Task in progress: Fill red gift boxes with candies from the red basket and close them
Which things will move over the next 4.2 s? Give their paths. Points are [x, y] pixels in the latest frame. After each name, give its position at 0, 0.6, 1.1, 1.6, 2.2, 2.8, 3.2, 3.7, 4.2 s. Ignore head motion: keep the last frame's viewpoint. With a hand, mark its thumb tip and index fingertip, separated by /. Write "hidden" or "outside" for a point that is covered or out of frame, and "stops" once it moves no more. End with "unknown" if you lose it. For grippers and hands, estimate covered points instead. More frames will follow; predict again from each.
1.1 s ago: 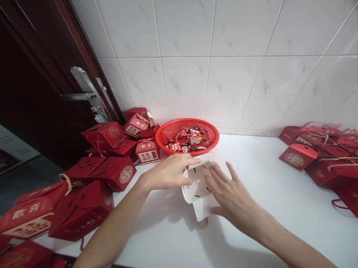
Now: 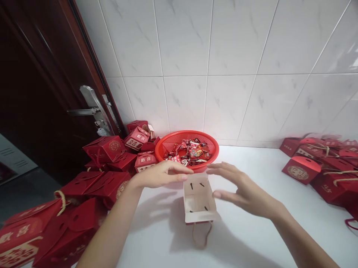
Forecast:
bunch of red wrapped candies: hidden hidden hidden hidden [198, 140] [214, 136] [207, 136] stops
left hand: [188, 177]/[194, 172] [200, 162]/[204, 150] [194, 147]/[197, 146] [196, 160]/[199, 152] [201, 136]/[200, 135] [199, 150]/[203, 147] [197, 136]/[201, 135] [202, 134]/[202, 135] [201, 134]/[202, 136]
right hand: [212, 192]/[205, 175] [207, 175]/[209, 183] [206, 176]/[210, 184] [208, 172]/[209, 181] [196, 141]/[200, 138] [212, 133]/[216, 138] [208, 132]/[208, 133] [204, 133]/[204, 132] [203, 134]/[202, 132]

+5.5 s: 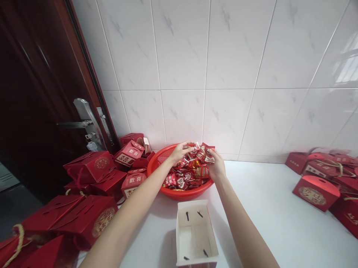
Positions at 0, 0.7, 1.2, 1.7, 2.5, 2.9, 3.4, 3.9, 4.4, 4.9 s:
bunch of red wrapped candies: [205, 153] [204, 153] [202, 155] [207, 153] [207, 153] [205, 157] [209, 167] [206, 168] [203, 158] [201, 161]
left hand: [196, 149]/[195, 145] [197, 152]/[197, 144] [197, 150]/[199, 146] [191, 174]/[197, 172] [194, 161]/[195, 158] [183, 159]/[184, 151] [183, 165]/[188, 155] [189, 173]/[195, 160] [193, 162]/[194, 155] [192, 162]/[191, 155]
right hand: [207, 150]/[209, 151] [206, 150]/[207, 148] [201, 152]/[201, 150] [208, 150]/[209, 150] [208, 150]/[209, 151] [209, 151]/[212, 153] [208, 158]/[204, 159] [207, 159]/[205, 161] [206, 154]/[204, 150] [194, 163]/[195, 161]

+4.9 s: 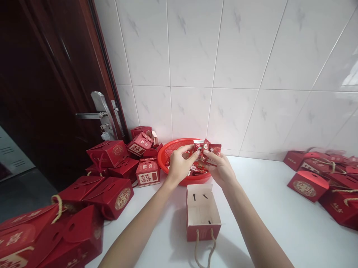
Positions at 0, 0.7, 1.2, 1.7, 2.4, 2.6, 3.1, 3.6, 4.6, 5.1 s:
bunch of red wrapped candies: [208, 150] [217, 148] [217, 147] [221, 148] [214, 150] [213, 151] [214, 150] [214, 151] [229, 146] [231, 145]
left hand: [201, 151]/[198, 146] [198, 150]/[191, 136] [201, 151]/[197, 145] [200, 148]/[198, 146] [201, 148]/[202, 148] [198, 148]/[200, 148] [199, 147]/[199, 149] [204, 150]/[206, 154] [196, 179]/[198, 170] [191, 163]/[195, 154]
right hand: [203, 150]/[203, 150] [211, 151]/[210, 147] [211, 149]/[208, 146] [215, 150]/[212, 146] [207, 153]/[209, 149] [207, 149]/[208, 149] [207, 148]/[208, 147] [206, 149]/[207, 147] [226, 140]/[227, 140] [227, 140]/[228, 140]

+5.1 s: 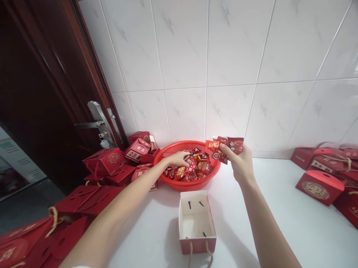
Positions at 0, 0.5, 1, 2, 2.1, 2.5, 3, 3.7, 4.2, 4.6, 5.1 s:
red gift box with rope handles: [197, 223] [197, 223] [197, 223] [197, 223] [197, 223] [197, 223] [197, 223] [197, 223] [194, 232] [194, 235] [191, 239]
bunch of red wrapped candies: [225, 148] [225, 148] [222, 149] [224, 149] [224, 149] [223, 149] [214, 155] [205, 189] [201, 199] [199, 213] [193, 212]
left hand: [188, 167]/[193, 158] [185, 156]/[184, 151] [179, 183]/[186, 173] [191, 151]/[189, 157] [189, 152]/[188, 157] [184, 166]/[189, 158] [187, 149]/[191, 154] [185, 184]/[181, 189] [183, 205]/[187, 204] [179, 207]/[184, 212] [182, 199]/[176, 205]
right hand: [219, 143]/[222, 142] [220, 142]/[223, 142] [217, 144]/[220, 144] [217, 144]/[220, 143] [217, 145]/[220, 144] [217, 144]/[221, 144] [210, 151]/[212, 149] [195, 192]/[193, 185] [192, 199]/[185, 191] [191, 211]/[184, 211] [186, 201]/[185, 203]

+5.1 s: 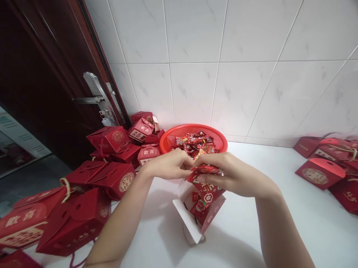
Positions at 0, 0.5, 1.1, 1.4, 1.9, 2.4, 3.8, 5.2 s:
red gift box with rope handles: [200, 210] [198, 203] [197, 206] [196, 206] [196, 208] [195, 213] [193, 219] [206, 214]
bunch of red wrapped candies: [205, 188] [201, 190] [195, 192] [195, 197] [195, 206] [193, 209] [194, 214] hidden
left hand: [191, 176]/[185, 181] [185, 173]/[185, 178] [188, 175]/[189, 177] [185, 175]/[192, 176] [185, 177]/[191, 179] [184, 180]/[196, 186] [184, 182]/[189, 193] [203, 209]/[195, 210]
right hand: [198, 177]/[197, 179] [200, 166]/[191, 166] [200, 178]/[196, 180] [204, 188]/[207, 191] [205, 194]/[206, 210] [208, 219]/[212, 226] [203, 207]/[197, 226] [228, 196]/[222, 194]

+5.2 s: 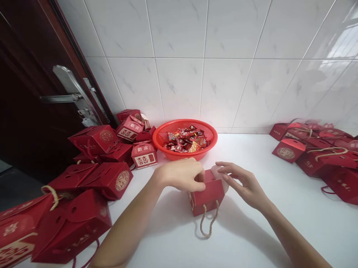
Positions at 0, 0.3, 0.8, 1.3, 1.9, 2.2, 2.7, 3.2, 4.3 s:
red gift box with rope handles: [206, 193] [206, 192] [201, 192] [201, 192] [201, 190] [201, 190] [201, 192] [199, 193] [209, 178]
left hand: [203, 189]/[196, 191] [199, 187]/[198, 184] [189, 165]/[194, 168] [198, 184]/[205, 168] [199, 187]/[199, 161] [200, 188]/[202, 166] [201, 185]/[200, 167] [200, 182]/[203, 167] [214, 151]/[218, 141]
right hand: [223, 174]/[217, 174] [221, 181]/[215, 171] [213, 192]/[205, 185] [212, 192]/[205, 185] [214, 186]/[215, 175] [217, 194]/[214, 176] [240, 182]/[220, 167] [212, 183]/[214, 181] [212, 153]/[212, 149]

